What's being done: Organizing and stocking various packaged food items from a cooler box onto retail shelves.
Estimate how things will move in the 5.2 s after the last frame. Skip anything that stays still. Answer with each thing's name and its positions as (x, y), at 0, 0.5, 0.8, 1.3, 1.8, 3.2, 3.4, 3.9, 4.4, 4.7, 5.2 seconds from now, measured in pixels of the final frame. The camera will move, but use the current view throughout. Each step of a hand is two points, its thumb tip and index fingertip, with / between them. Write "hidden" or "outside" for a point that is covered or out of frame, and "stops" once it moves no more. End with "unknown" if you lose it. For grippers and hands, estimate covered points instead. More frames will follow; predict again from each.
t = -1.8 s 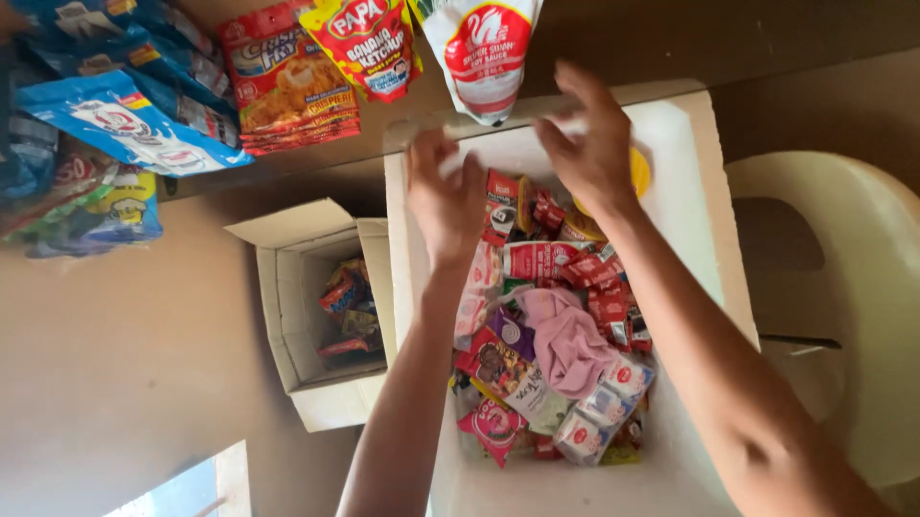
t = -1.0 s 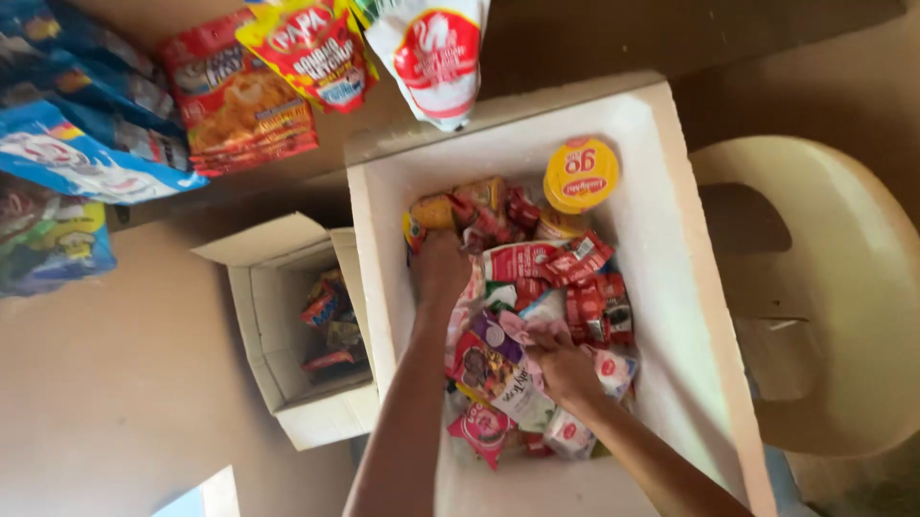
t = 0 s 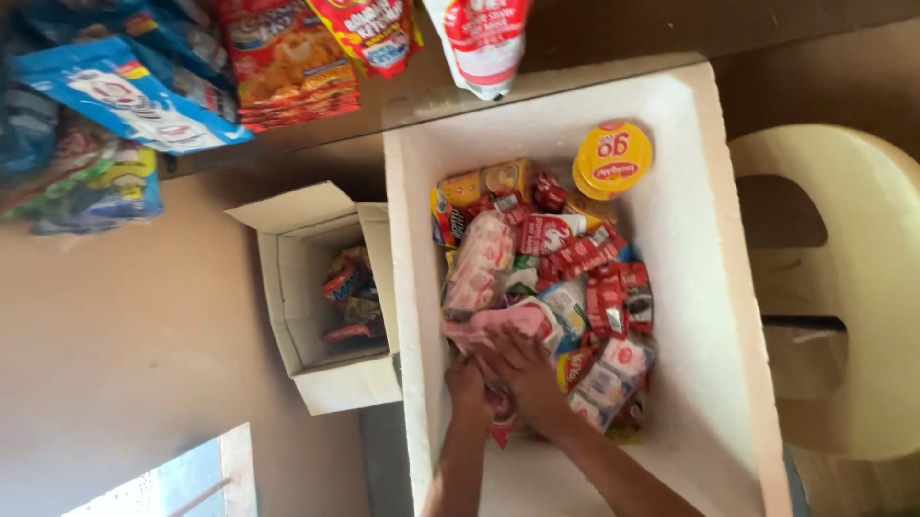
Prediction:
pink cloth: (496, 326) (487, 339) (534, 361) (602, 325) (526, 284) (552, 369) (562, 356) (511, 264) (539, 281) (572, 330) (576, 334)
red and white soy sauce pouch: (529, 319) (528, 324) (497, 351) (542, 312) (508, 326) (515, 297) (510, 318) (510, 335) (512, 318) (527, 336) (540, 379)
left hand: (483, 350)/(483, 337) (483, 355)/(484, 345) (486, 343)/(498, 331) (499, 329)/(505, 316) (501, 346)/(493, 335) (505, 332)/(488, 303) (499, 334)/(481, 304) (499, 337)/(506, 328) (507, 340)/(516, 333) (518, 358)/(528, 339) (507, 341)/(524, 322)
right hand: (503, 377)/(483, 341) (503, 377)/(485, 350) (525, 342)/(515, 313) (584, 290)/(582, 264) (544, 310)/(520, 289) (557, 379)/(527, 333) (555, 358)/(540, 322) (532, 305)/(512, 285) (548, 307)/(551, 306) (586, 293)/(553, 291) (554, 354)/(546, 303)

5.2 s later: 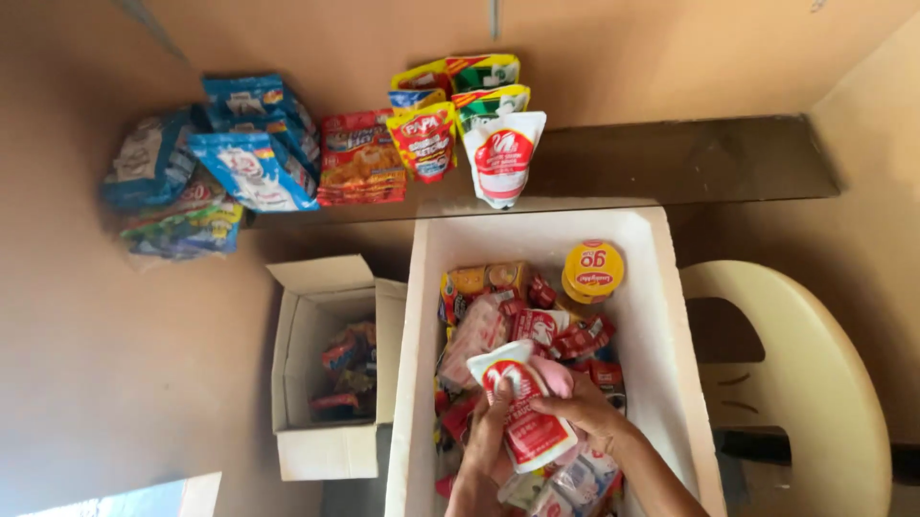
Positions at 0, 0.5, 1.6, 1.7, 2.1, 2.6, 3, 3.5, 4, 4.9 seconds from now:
pink cloth: (553, 378) (554, 366) hidden hidden hidden (560, 329) (559, 340) (558, 353) (537, 343) (507, 368)
red and white soy sauce pouch: (522, 406) (511, 413) (595, 122) (593, 115) (559, 82) (557, 103) stops
three-section pack of seasoning sachets: (579, 481) (579, 481) (579, 481) (579, 481) (579, 481) (579, 481) (579, 481) (589, 454) (508, 423) (490, 406)
left hand: (497, 376)/(513, 366) (502, 401)/(500, 390) (578, 164)/(548, 130) (577, 163)/(544, 130) (558, 142)/(540, 133) (565, 215)/(551, 191) (516, 393)/(519, 380) (576, 451)/(562, 431) (512, 396)/(493, 364) (471, 395)/(471, 388)
right hand: (535, 396)/(531, 357) (554, 378)/(552, 350) (580, 177)/(589, 151) (578, 180)/(584, 152) (569, 121)/(556, 117) (576, 205)/(574, 189) (551, 400)/(520, 364) (560, 331)/(540, 325) (553, 338)/(534, 327) (521, 376)/(516, 373)

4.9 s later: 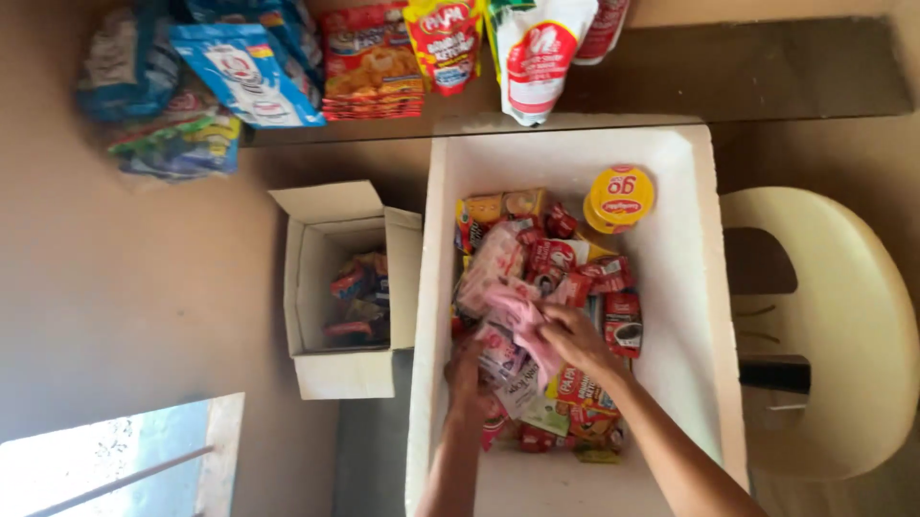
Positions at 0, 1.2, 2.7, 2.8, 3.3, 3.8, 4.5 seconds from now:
pink cloth: (523, 319) (549, 312) (539, 332) (579, 341) (590, 389) stops
three-section pack of seasoning sachets: (500, 352) (516, 342) (513, 361) (519, 362) (544, 373) (492, 403) (188, 197)
left hand: (483, 342)/(482, 334) (544, 399)/(539, 366) (524, 352)/(506, 328) (519, 351)/(499, 321) (475, 351)/(485, 333) (409, 388)/(430, 379) (159, 268)/(178, 251)
right hand: (535, 326)/(530, 322) (529, 341)/(536, 321) (537, 379)/(536, 358) (578, 379)/(578, 355) (591, 380)/(604, 335) (573, 358)/(582, 317) (229, 108)/(214, 86)

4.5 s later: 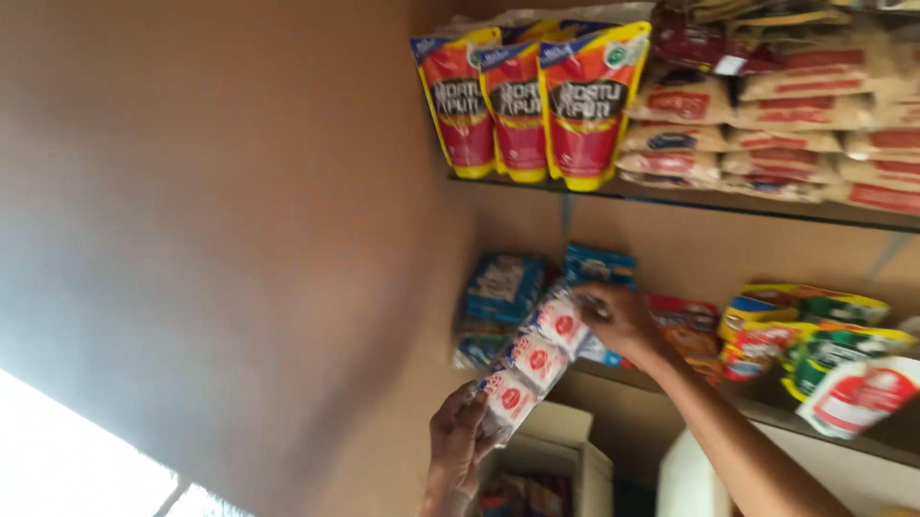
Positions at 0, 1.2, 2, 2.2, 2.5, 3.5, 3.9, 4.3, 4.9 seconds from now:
three-section pack of seasoning sachets: (536, 360) (506, 260) (470, 216) stops
clear pink Ajinomoto bag: (671, 514) (671, 514) (671, 514) (671, 512) outside outside outside outside outside
left hand: (481, 398)/(483, 387) (473, 323)/(464, 312) outside/(696, 479) outside/(671, 484) (698, 497)/(703, 494) outside outside outside outside
right hand: (580, 313)/(575, 296) (541, 257)/(529, 247) outside outside outside outside outside outside outside

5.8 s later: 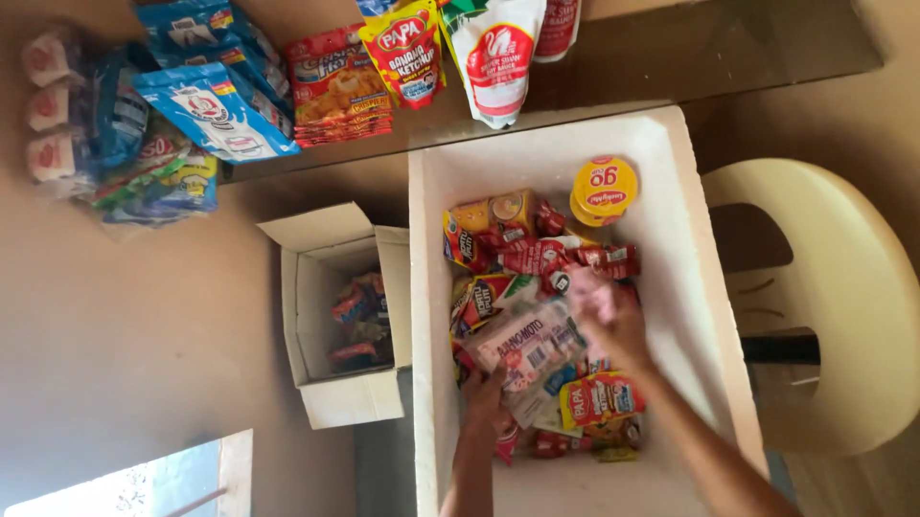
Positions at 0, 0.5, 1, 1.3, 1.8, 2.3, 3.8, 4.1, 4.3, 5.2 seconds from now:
pink cloth: (592, 297) (543, 296) (618, 316) (614, 348) stops
clear pink Ajinomoto bag: (526, 346) (522, 346) (530, 346) (540, 351) (544, 373) (546, 352) (345, 99) (342, 97) (346, 105) (350, 105)
left hand: (503, 361)/(500, 350) (502, 385)/(494, 369) (505, 373)/(500, 362) (532, 372)/(525, 354) (521, 376)/(523, 342) (501, 352)/(512, 349) (344, 153)/(358, 131) (344, 159)/(355, 146) (347, 170)/(358, 158) (356, 160)/(363, 156)
right hand: (573, 320)/(573, 300) (543, 319)/(530, 290) (592, 351)/(588, 332) (565, 379)/(532, 321) (575, 370)/(570, 352) (585, 316)/(584, 317) (345, 84)/(329, 81) (342, 94)/(312, 79) (337, 83)/(302, 69) (353, 52)/(321, 25)

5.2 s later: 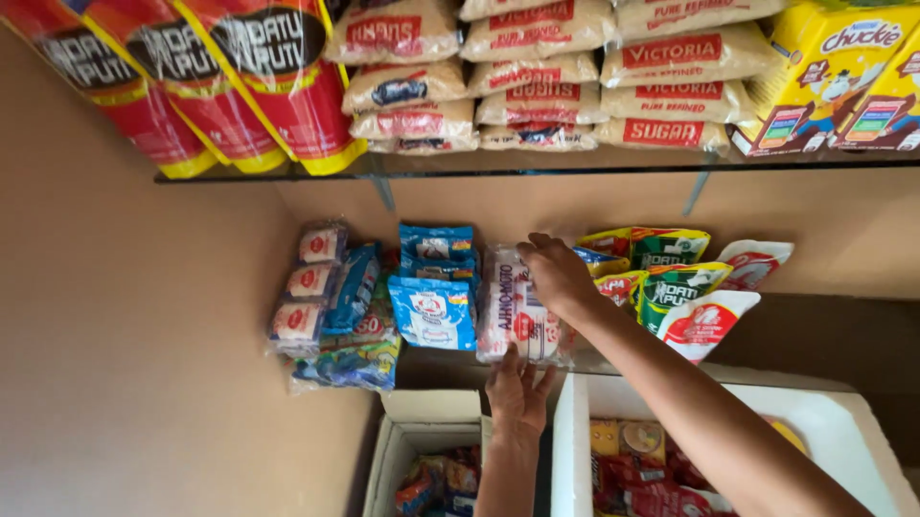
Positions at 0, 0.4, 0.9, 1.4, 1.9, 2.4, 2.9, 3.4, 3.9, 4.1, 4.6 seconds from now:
pink cloth: outside outside outside outside outside outside outside outside (651, 502) outside outside
clear pink Ajinomoto bag: (520, 304) (522, 308) (519, 279) (519, 270) (505, 260) stops
left hand: (510, 348)/(510, 342) (514, 351)/(514, 348) (505, 330)/(507, 322) (500, 323)/(503, 314) (585, 404)/(593, 382) outside/(577, 498) outside outside outside outside outside
right hand: (541, 271)/(520, 249) (524, 256)/(514, 248) (527, 233)/(518, 223) (522, 269)/(497, 251) (591, 387)/(583, 374) outside outside outside/(661, 511) outside/(641, 501) outside outside

